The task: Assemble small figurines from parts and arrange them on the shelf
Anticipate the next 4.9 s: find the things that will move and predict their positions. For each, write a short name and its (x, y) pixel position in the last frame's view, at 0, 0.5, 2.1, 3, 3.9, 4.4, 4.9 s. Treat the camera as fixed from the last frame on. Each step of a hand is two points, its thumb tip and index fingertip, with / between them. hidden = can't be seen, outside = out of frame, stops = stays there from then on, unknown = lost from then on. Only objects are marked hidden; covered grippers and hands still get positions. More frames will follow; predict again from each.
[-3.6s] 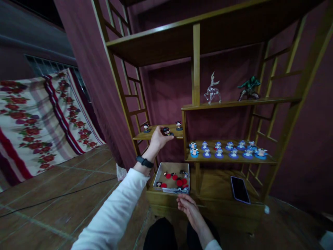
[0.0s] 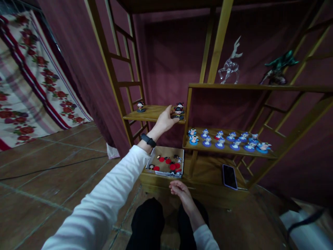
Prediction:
dark round figurine base: hidden hidden hidden hidden (160, 157) (151, 154) (152, 154)
left hand: (179, 120)/(173, 106) (159, 148)/(159, 142) (151, 153)/(151, 151) (151, 153)/(151, 151) (159, 157)/(158, 155) (151, 155)/(151, 153) (150, 154)/(151, 153)
right hand: (173, 187)/(172, 185) (175, 180)/(174, 180) (177, 166)/(175, 168) (173, 173)/(172, 169) (164, 160)/(162, 158) unknown

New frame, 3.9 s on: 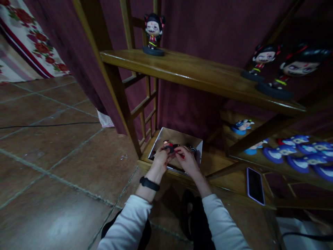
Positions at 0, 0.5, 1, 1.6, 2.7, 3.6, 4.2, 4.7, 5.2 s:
small black-haired figurine: hidden hidden (168, 151) (188, 148) (187, 148) (185, 149) (183, 151) (178, 147) (179, 148)
dark round figurine base: (171, 149) (158, 142) (159, 142) (178, 149) (178, 152) (177, 153) (178, 154) hidden hidden
left hand: (171, 149)/(169, 144) (159, 143)/(159, 141) (156, 141)/(158, 140) (176, 148)/(178, 148) (180, 148)/(179, 151) stops

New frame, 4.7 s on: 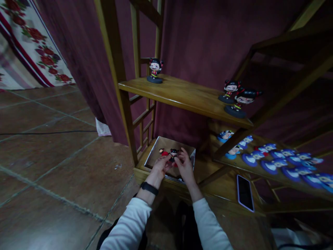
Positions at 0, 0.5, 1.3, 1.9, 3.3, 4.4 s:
left hand: (172, 155)/(171, 156) (173, 157)/(173, 158) (173, 159)/(172, 159) (174, 159)/(172, 158) stops
right hand: (176, 159)/(180, 150) (175, 158)/(175, 158) (175, 160)/(175, 160) (176, 160)/(176, 158) (176, 158)/(176, 159) (177, 159)/(178, 154)

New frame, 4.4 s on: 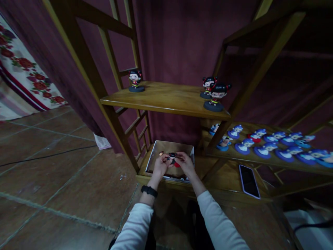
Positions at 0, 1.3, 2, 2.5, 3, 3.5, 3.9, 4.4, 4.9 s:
small black-haired figurine: (172, 157) (175, 160) (174, 157) (178, 178) (187, 197) (194, 198) (188, 191) (184, 183) (181, 184)
dark round figurine base: hidden hidden hidden (175, 184) (184, 203) (184, 197) (184, 193) (184, 192) (181, 192)
left hand: (174, 160)/(171, 158) (176, 162)/(172, 160) (176, 164)/(172, 157) (183, 192)/(181, 181) (185, 213)/(186, 197) (187, 206)/(191, 193) (188, 201)/(189, 191) (183, 188)/(183, 182) (180, 190)/(179, 186)
right hand: (175, 159)/(176, 155) (174, 162)/(172, 156) (176, 162)/(175, 157) (182, 185)/(180, 177) (187, 204)/(187, 194) (191, 204)/(191, 191) (190, 198)/(191, 190) (189, 191)/(189, 185) (183, 193)/(183, 186)

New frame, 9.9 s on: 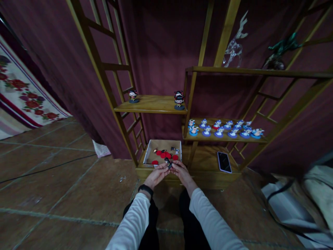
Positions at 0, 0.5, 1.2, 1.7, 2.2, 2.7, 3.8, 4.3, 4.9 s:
small black-haired figurine: (168, 162) (168, 161) (171, 162) (172, 161) (173, 162) (175, 163) (169, 162) (169, 162) (172, 163)

